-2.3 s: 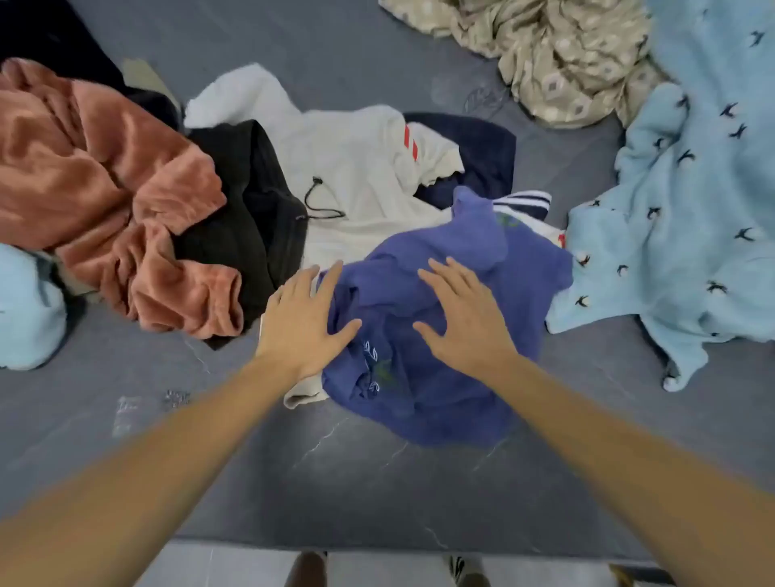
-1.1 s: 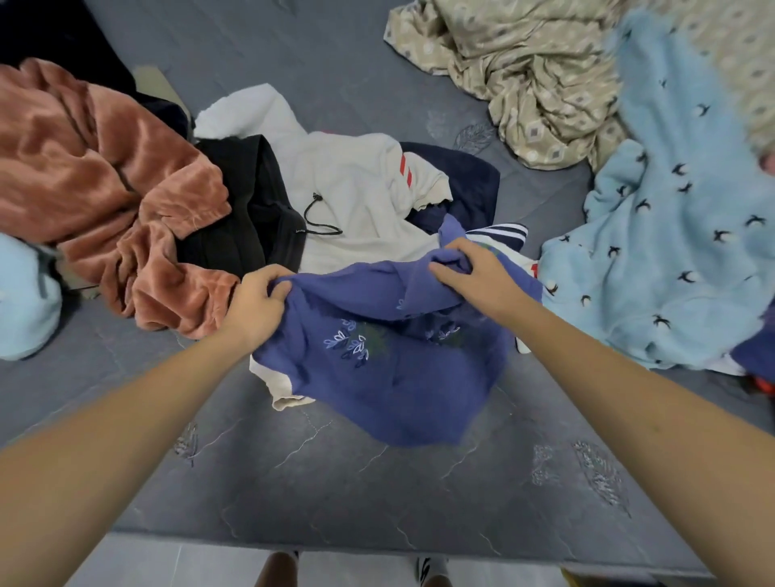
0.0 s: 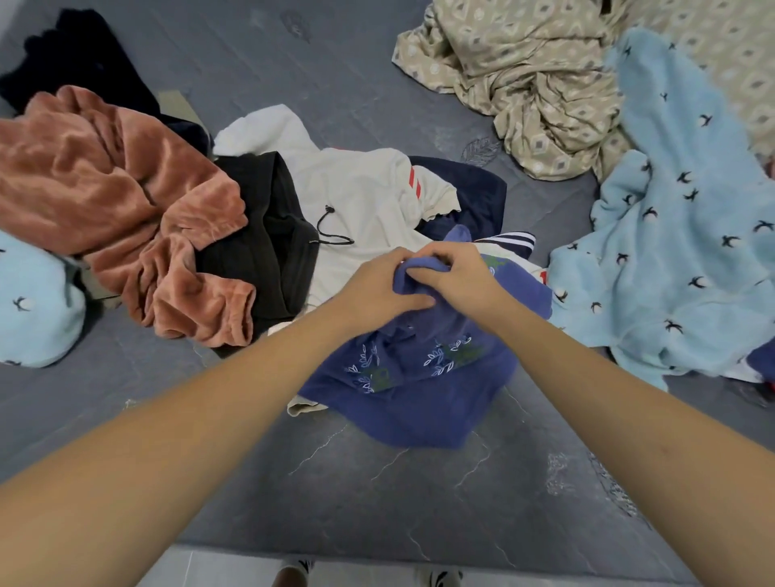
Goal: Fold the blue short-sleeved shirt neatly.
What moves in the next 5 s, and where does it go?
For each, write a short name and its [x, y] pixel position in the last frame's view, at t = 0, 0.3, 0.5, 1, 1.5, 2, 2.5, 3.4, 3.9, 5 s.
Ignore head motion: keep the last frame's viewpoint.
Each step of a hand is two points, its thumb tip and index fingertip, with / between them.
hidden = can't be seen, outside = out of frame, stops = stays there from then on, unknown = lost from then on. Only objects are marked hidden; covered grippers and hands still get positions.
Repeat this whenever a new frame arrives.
blue short-sleeved shirt: [418, 357] [414, 345] [407, 331] [413, 325] [398, 323] [413, 331] [414, 333] [476, 283] outside hidden
left hand: [426, 296]/[420, 274] [371, 245]/[380, 259] [345, 208]/[356, 223] [307, 209]/[303, 228] [317, 217]/[315, 232] [434, 277]/[422, 257] [414, 275]/[416, 270] [391, 67]/[388, 100] unknown
right hand: [415, 271]/[408, 270] [442, 291]/[450, 285] [467, 289]/[488, 298] [459, 290]/[473, 257] [449, 254]/[464, 265] [456, 247]/[480, 260] [474, 254]/[486, 269] [635, 223]/[662, 240] unknown

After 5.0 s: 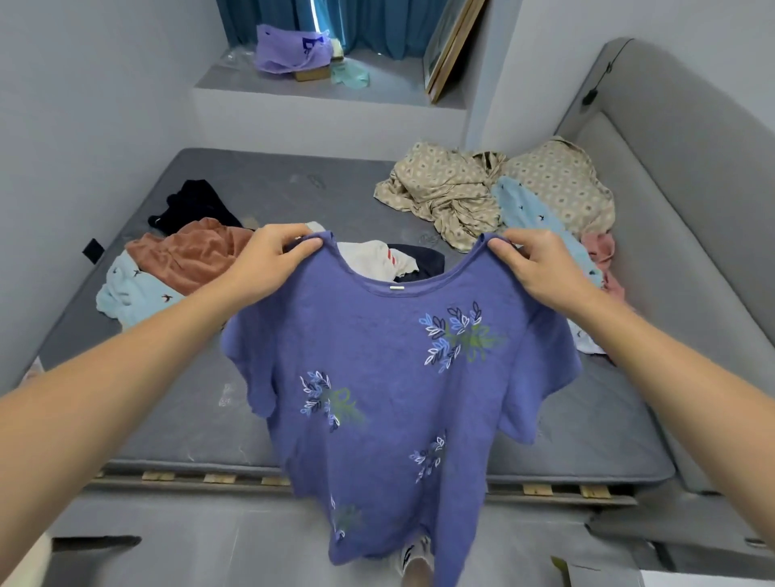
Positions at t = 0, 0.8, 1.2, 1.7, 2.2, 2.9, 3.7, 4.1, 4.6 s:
blue short-sleeved shirt: [394, 393] [380, 331] [378, 338] [390, 339] [398, 342] [390, 340] [394, 336] [377, 346] [341, 339]
left hand: [318, 240]/[314, 261] [354, 264]/[350, 271] [354, 274]/[349, 277] [421, 277]/[423, 275] [436, 289]/[437, 286] [450, 347]/[459, 336] [440, 327]/[445, 326] [379, 322]/[378, 321] [305, 333]/[305, 330]
right hand: [491, 241]/[504, 266] [410, 271]/[420, 278] [412, 277]/[423, 282] [442, 288]/[441, 282] [458, 301]/[465, 303] [473, 299]/[473, 295] [474, 296]/[462, 293] [410, 283]/[403, 279] [315, 290]/[316, 289]

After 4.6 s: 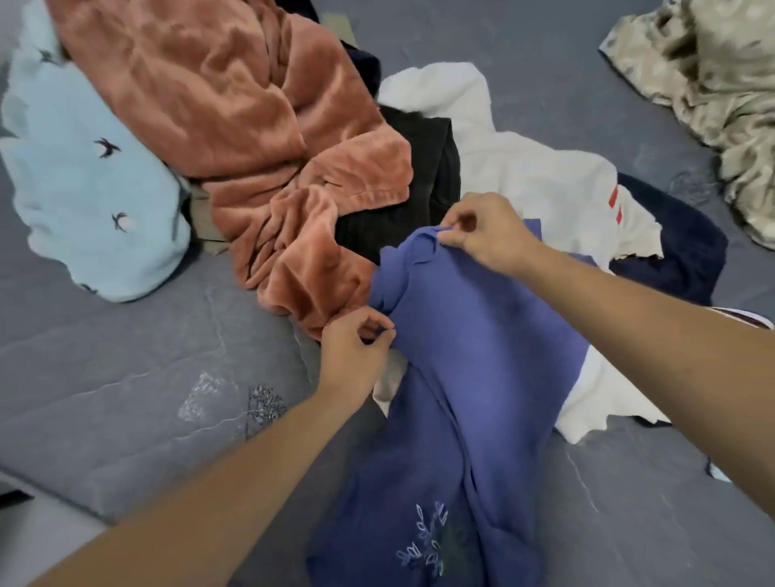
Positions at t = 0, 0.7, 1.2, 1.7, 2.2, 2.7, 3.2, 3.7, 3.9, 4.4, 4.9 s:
blue short-sleeved shirt: [466, 387] [448, 371] [469, 364] [469, 364] [463, 371] [453, 402] [447, 417] [447, 432] [442, 447] [441, 471] [453, 476]
left hand: [387, 334]/[391, 332] [355, 348]/[359, 341] [475, 247]/[467, 226] [452, 236]/[440, 246] [440, 241]/[444, 218] [456, 306]/[462, 267] [417, 440]/[384, 396] [353, 552]/[338, 542] [332, 571]/[319, 562] [477, 581]/outside outside
right hand: [440, 239]/[444, 238] [400, 241]/[406, 242] [531, 262]/[535, 242] [538, 242]/[544, 246] [523, 228]/[522, 206] [527, 318]/[538, 278] [484, 481]/[492, 443] [481, 582]/[502, 564] outside outside outside

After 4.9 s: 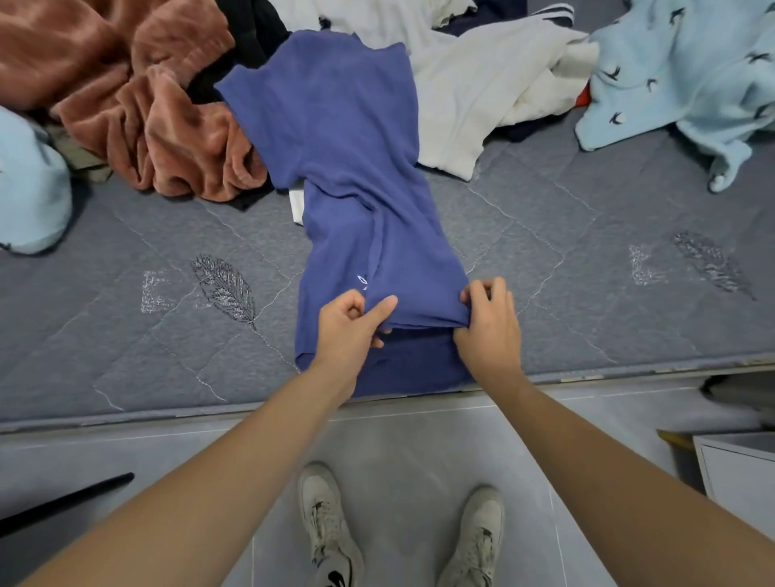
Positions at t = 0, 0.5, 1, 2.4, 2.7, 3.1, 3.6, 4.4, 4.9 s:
blue short-sleeved shirt: [363, 212] [363, 217] [356, 228] [360, 228] [339, 192] [334, 182] [355, 178] [339, 197] [353, 222]
left hand: [389, 300]/[363, 317] [323, 342]/[316, 349] [320, 361]/[311, 373] [267, 140]/[253, 150] [267, 126]/[255, 142] [271, 149]/[261, 147] [325, 142]/[316, 129] [290, 162]/[292, 174] [322, 269]/[304, 273]
right hand: [474, 328]/[468, 307] [496, 364]/[483, 336] [496, 375]/[473, 350] [347, 148]/[341, 122] [262, 77]/[235, 46] [273, 83]/[260, 94] [325, 56]/[310, 72] [271, 63]/[265, 67] [392, 216]/[375, 179]

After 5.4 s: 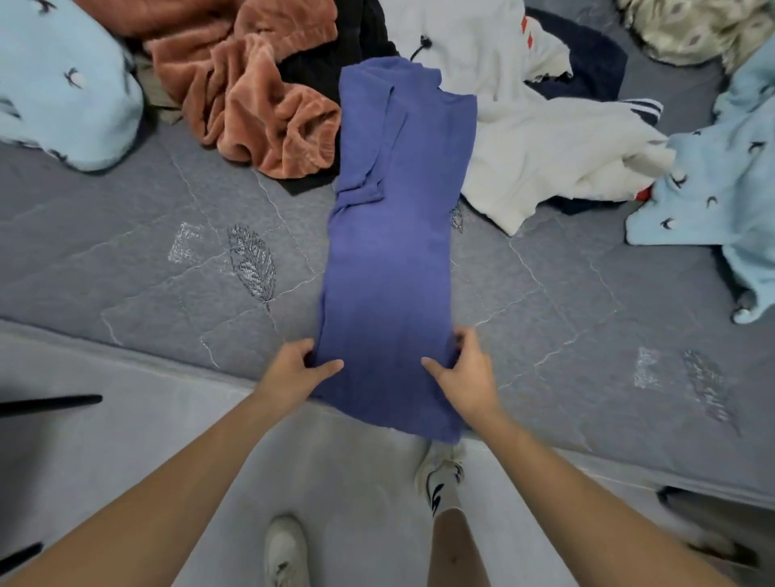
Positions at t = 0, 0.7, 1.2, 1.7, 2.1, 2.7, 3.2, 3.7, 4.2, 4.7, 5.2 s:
blue short-sleeved shirt: [390, 248] [391, 237] [399, 196] [396, 191] [396, 249] [397, 270] [392, 227] [383, 213] [387, 211] [465, 232] [724, 346]
left hand: [336, 366]/[334, 358] [297, 350]/[299, 343] [317, 235]/[305, 233] [344, 271]/[341, 273] [336, 346]/[328, 347] [322, 334]/[318, 333] [327, 187]/[333, 188] [336, 197]/[329, 207] [346, 194]/[348, 192] [429, 186]/[421, 191] [690, 298]/[676, 303]
right hand: [422, 361]/[446, 336] [452, 360]/[454, 364] [483, 250]/[466, 258] [426, 282]/[428, 287] [439, 351]/[442, 356] [464, 338]/[473, 328] [458, 196]/[452, 195] [438, 216]/[456, 225] [434, 200]/[435, 198] [525, 226]/[522, 217] [774, 350]/[766, 340]

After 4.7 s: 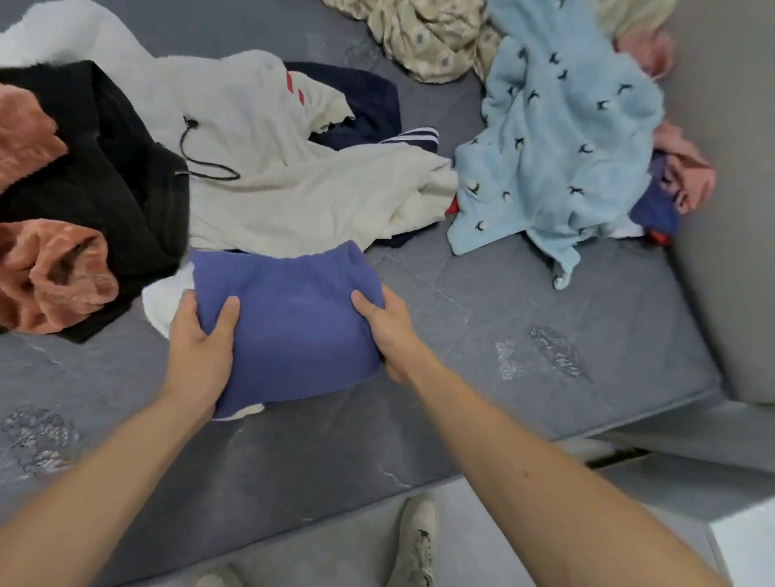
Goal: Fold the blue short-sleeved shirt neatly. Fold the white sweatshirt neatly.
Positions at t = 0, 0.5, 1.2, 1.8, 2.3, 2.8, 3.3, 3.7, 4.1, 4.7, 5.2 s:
blue short-sleeved shirt: [291, 327] [552, 327] [663, 324] [641, 304] [641, 304] [641, 304] [641, 304] [641, 304] [641, 304] hidden hidden
white sweatshirt with red stripes: [272, 163] [272, 163] [272, 163] [272, 163] [272, 163] [272, 163] [258, 181] [279, 209] [335, 267] [329, 285] [320, 279]
left hand: [232, 296]/[229, 300] [514, 297]/[507, 304] [642, 325]/[633, 291] [619, 315]/[613, 281] [533, 232]/[521, 204] [355, 216]/[313, 170] [309, 240]/[305, 231] [366, 273]/[369, 277] [443, 343]/[438, 339] [249, 222]/[229, 186] [203, 214]/[200, 182]
right hand: [352, 291]/[349, 280] [589, 311]/[582, 303] [681, 330]/[697, 305] [662, 324]/[658, 303] [562, 242]/[564, 220] [375, 181]/[377, 130] [369, 199]/[373, 182] [438, 242]/[452, 243] [503, 316]/[495, 305] [306, 193]/[301, 146] [276, 184]/[277, 154]

